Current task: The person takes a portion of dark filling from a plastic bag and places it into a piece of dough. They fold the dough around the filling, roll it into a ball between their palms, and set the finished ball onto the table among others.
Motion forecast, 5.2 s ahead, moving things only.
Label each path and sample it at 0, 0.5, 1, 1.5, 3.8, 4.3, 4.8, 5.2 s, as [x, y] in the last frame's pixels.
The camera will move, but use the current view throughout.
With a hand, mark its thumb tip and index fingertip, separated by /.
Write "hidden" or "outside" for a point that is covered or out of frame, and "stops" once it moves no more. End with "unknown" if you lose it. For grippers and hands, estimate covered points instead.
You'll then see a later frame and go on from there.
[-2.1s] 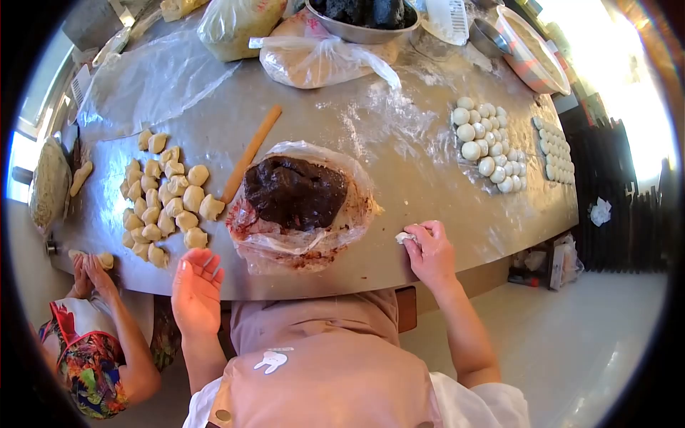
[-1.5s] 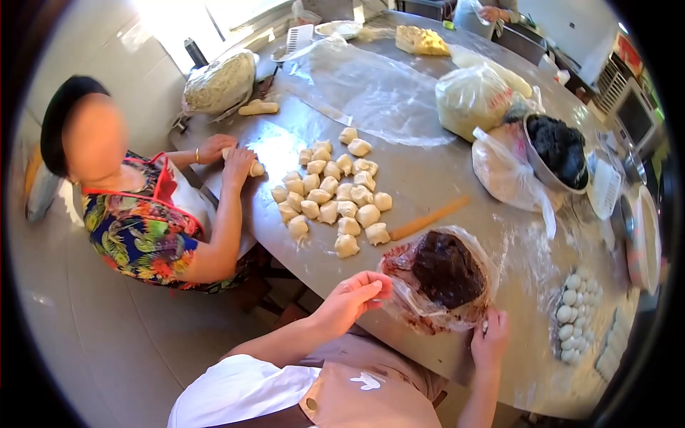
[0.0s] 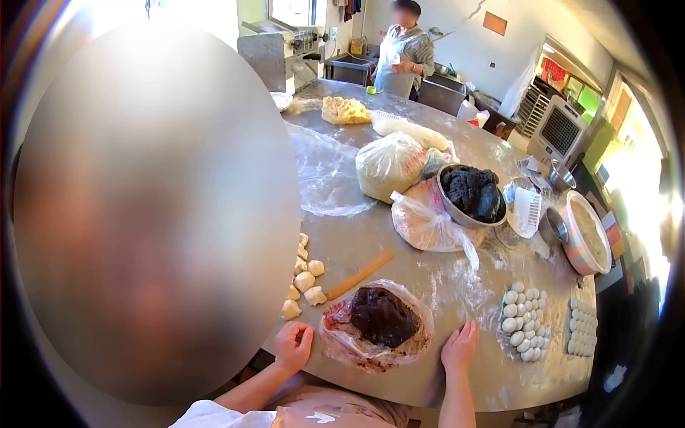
right hand: [458, 333]/[469, 322] [463, 330]/[466, 322] [444, 326]/[452, 316] [460, 335]/[463, 327] unknown

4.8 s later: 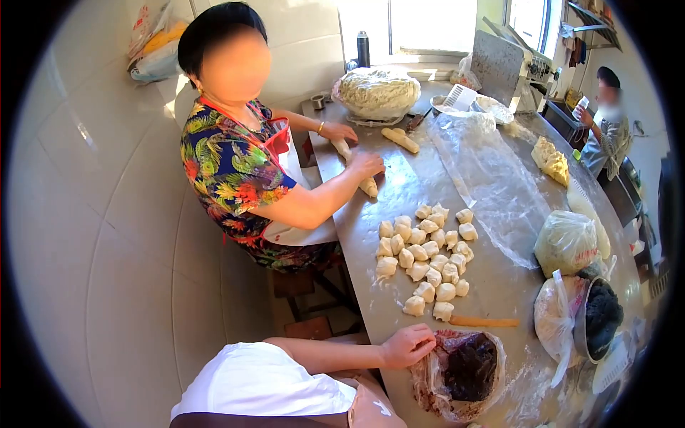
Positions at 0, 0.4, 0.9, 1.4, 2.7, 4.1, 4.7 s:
small crumpled white tissue: hidden hidden [488, 424] [544, 411] hidden hidden hidden
left hand: [433, 344]/[433, 342] [434, 344]/[432, 343] [432, 342]/[431, 344] [434, 342]/[433, 345] [442, 348]/[441, 349] [433, 341]/[439, 333] [450, 345]/[459, 348]
right hand: [479, 426]/[487, 427] [471, 422]/[485, 417] [487, 422]/[494, 420] [549, 408]/[545, 408] [606, 383]/[605, 382] [475, 426]/[470, 418] [485, 411]/[480, 401]

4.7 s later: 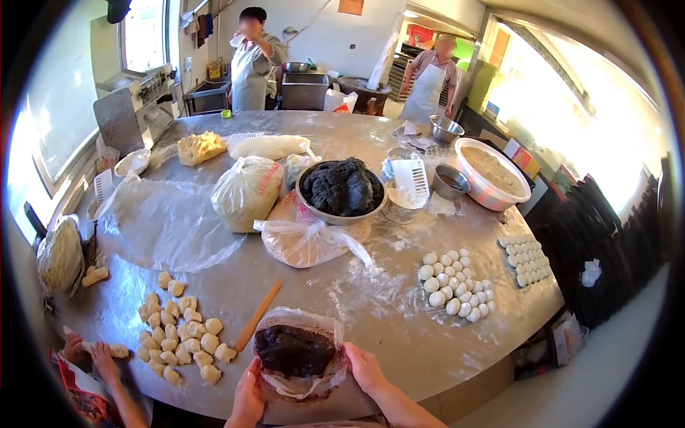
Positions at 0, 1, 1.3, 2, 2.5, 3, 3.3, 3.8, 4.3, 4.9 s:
plastic bag of dark brown filling: [299, 354] [310, 335] stops
left hand: [249, 370]/[262, 357] [269, 372]/[275, 362] [261, 378]/[263, 369] [252, 376]/[251, 367] [246, 380]/[233, 365] [250, 382]/[232, 366] [252, 383]/[229, 366] [252, 384]/[233, 367] [253, 356]/[240, 339] [249, 340]/[241, 334]
right hand: [348, 348]/[338, 346] [397, 296]/[394, 301] [388, 307]/[383, 311] [382, 329]/[378, 330] [381, 336]/[380, 336] stops

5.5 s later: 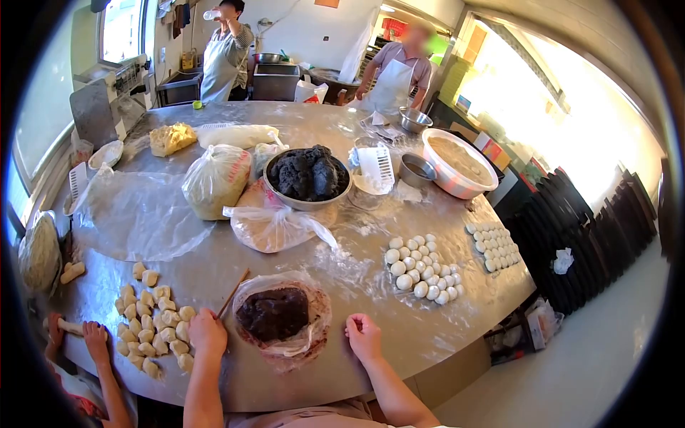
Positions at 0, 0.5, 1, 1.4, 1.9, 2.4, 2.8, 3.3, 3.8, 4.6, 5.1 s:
flat wooden spatula: [231, 295] [236, 273] [295, 307] [326, 336] [388, 311] [387, 305] [406, 297] [435, 294] [431, 299] [416, 303] [397, 315]
small piece of pale dough: [200, 341] [200, 341] [200, 341] [200, 341] [200, 341] [200, 341] [200, 341] [200, 341] [204, 342] [215, 347] hidden
left hand: [217, 321]/[211, 317] [222, 309]/[217, 309] [269, 338]/[262, 336] [291, 357]/[285, 352] [248, 348]/[247, 348] [234, 349]/[235, 350] [222, 349]/[220, 348] [209, 356]/[197, 342] [211, 353]/[195, 335] [221, 355]/[212, 343] [224, 343]/[219, 343]
right hand: [350, 319]/[350, 320] [351, 318]/[351, 318] [319, 324]/[317, 317] [305, 340]/[299, 340] [383, 304]/[376, 303] [387, 296]/[379, 297] [405, 287]/[400, 288] [437, 286]/[436, 288] [432, 291]/[432, 293] [416, 295]/[415, 296] [374, 303]/[377, 308]

